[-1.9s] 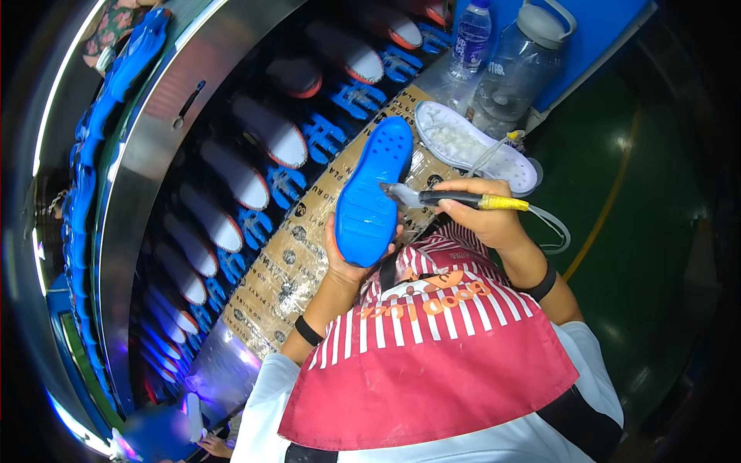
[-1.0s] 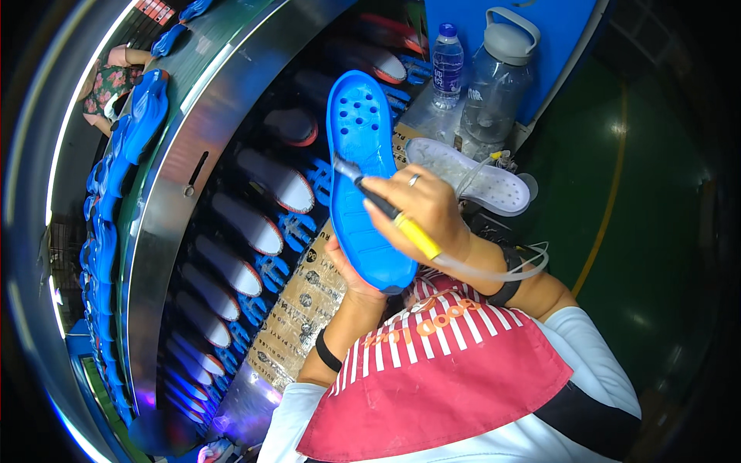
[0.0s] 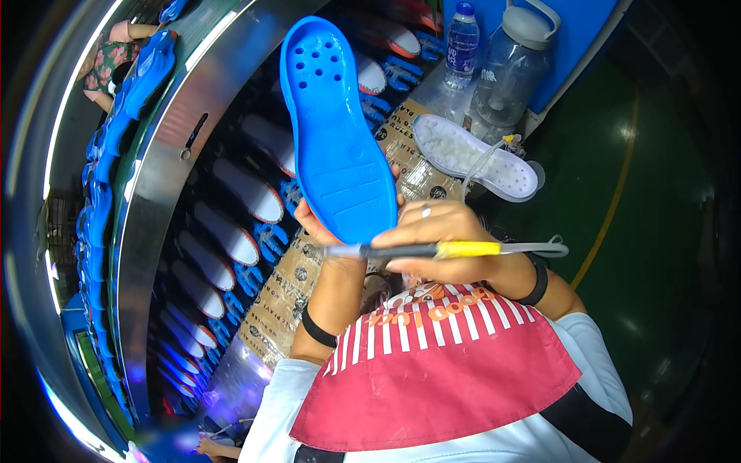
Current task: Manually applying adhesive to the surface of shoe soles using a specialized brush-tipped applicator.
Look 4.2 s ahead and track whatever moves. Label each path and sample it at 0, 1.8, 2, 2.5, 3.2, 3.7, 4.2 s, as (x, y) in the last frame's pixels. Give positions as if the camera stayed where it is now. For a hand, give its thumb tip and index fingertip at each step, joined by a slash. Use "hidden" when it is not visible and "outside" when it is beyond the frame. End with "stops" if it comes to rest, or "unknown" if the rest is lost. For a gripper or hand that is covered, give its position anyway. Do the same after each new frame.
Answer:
blue shoe sole with orange trim: (333, 139) (425, 201) (415, 213) (392, 215) (395, 196) (305, 82) outside
black and yellow glue brush with tube: (411, 250) (423, 281) (431, 284) (424, 274) (467, 193) (503, 188) (492, 193)
left hand: (299, 198)/(355, 142) (358, 173)/(397, 180) (357, 175)/(394, 186) (335, 182)/(365, 192) (335, 200)/(374, 195) (246, 138)/(298, 89) (192, 4)/(222, 9)
right hand: (396, 262)/(382, 237) (414, 293)/(396, 282) (421, 298)/(404, 286) (417, 282)/(404, 271) (457, 198)/(454, 185) (487, 195)/(488, 174) (483, 199)/(479, 183)

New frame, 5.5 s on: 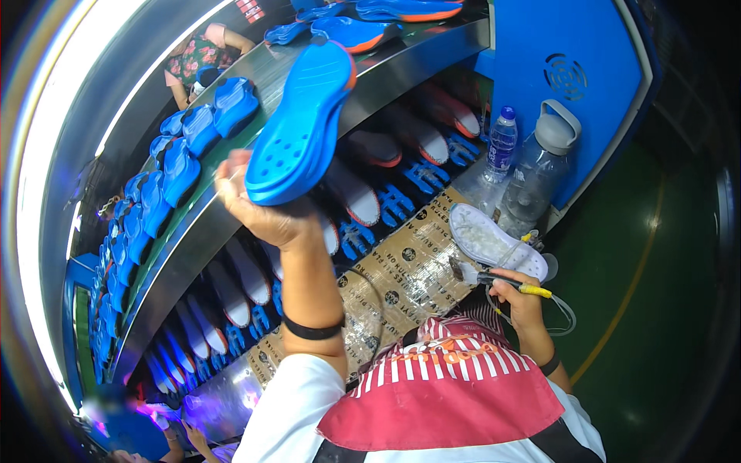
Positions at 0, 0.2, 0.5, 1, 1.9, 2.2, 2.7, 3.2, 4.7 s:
blue shoe sole with orange trim: (301, 122) (338, 104) (370, 151) (434, 235) (401, 228) (392, 229) (373, 223) (378, 213) (420, 291)
black and yellow glue brush with tube: (504, 281) (511, 283) (519, 281) (491, 246) (457, 288) (453, 296) (449, 296) (444, 321) (466, 323)
left hand: (231, 178)/(243, 150) (289, 153)/(345, 114) (333, 190)/(403, 162) (410, 268)/(456, 258) (393, 262)/(424, 247) (384, 262)/(430, 240) (364, 249)/(411, 229) (355, 242)/(409, 228) (409, 275)/(408, 286)
right hand: (494, 283)/(491, 271) (500, 283)/(497, 271) (513, 280)/(510, 268) (477, 251)/(479, 230) (441, 291)/(443, 271) (440, 300)/(440, 281) (433, 305)/(433, 287) (433, 332)/(424, 315) (455, 332)/(445, 318)

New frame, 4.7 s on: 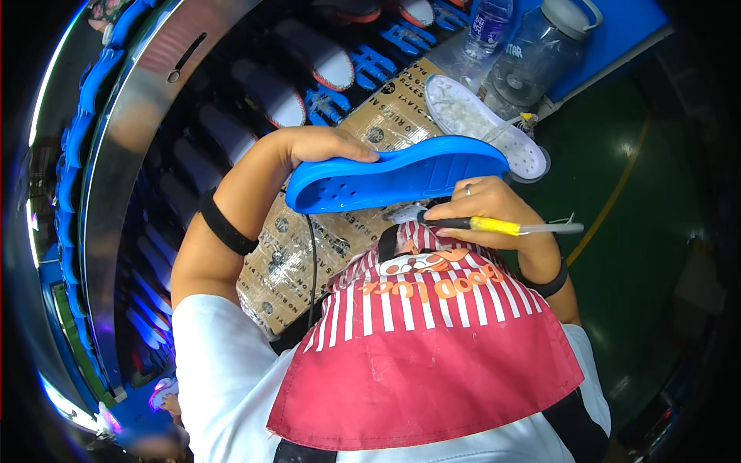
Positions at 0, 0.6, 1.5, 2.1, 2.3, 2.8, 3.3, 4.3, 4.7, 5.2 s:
blue shoe sole with orange trim: (394, 177) (344, 143) (408, 122) (397, 117) (376, 103) (367, 96) (367, 90) (359, 76) (390, 101) (426, 141)
black and yellow glue brush with tube: (457, 222) (476, 182) (474, 90) (432, 116) (428, 135) (420, 158) (427, 170) (447, 242) (452, 257) (434, 250)
left hand: (378, 155)/(377, 171) (303, 151)/(343, 128) (344, 159)/(420, 144) (328, 163)/(394, 134) (317, 161)/(372, 127) (315, 160)/(367, 124) (313, 150)/(356, 116) (288, 131)/(360, 75) (287, 132)/(352, 86) (326, 122)/(393, 111)
right hand: (443, 234)/(429, 215) (468, 193)/(464, 170) (453, 87)/(461, 71) (419, 111)/(427, 91) (407, 135)/(411, 111) (393, 164)/(397, 135) (403, 181)/(405, 151) (426, 255)/(421, 223) (428, 268)/(417, 242) (416, 262)/(405, 243)

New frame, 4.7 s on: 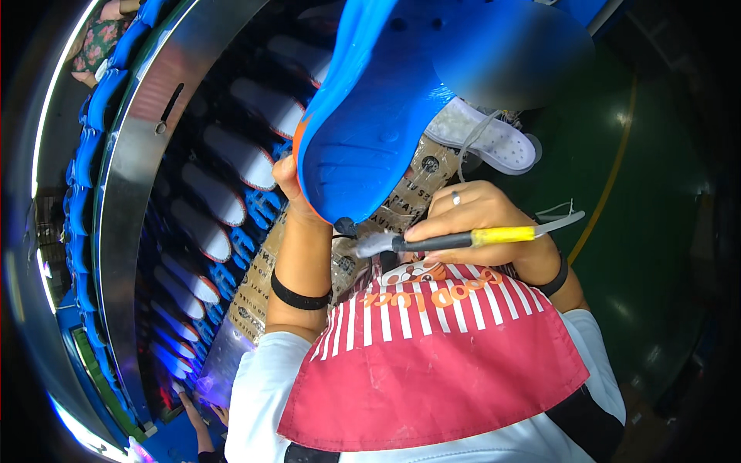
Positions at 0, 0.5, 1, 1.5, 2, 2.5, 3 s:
blue shoe sole with orange trim: (373, 110) (409, 140) (415, 173) (391, 182) (397, 170) (375, 114) outside
black and yellow glue brush with tube: (446, 241) (428, 237) (423, 236) (430, 248) (448, 186) (487, 166) (505, 157)
left hand: (285, 148)/(338, 102) (318, 135)/(378, 118) (349, 135)/(387, 151) (335, 143)/(365, 159) (326, 169)/(362, 170) (317, 158)/(361, 123) outside
right hand: (426, 254)/(411, 231) (414, 251)/(399, 232) (411, 254)/(398, 237) (419, 259)/(408, 244) (436, 190)/(431, 176) (475, 174)/(474, 150) (501, 159)/(493, 144)

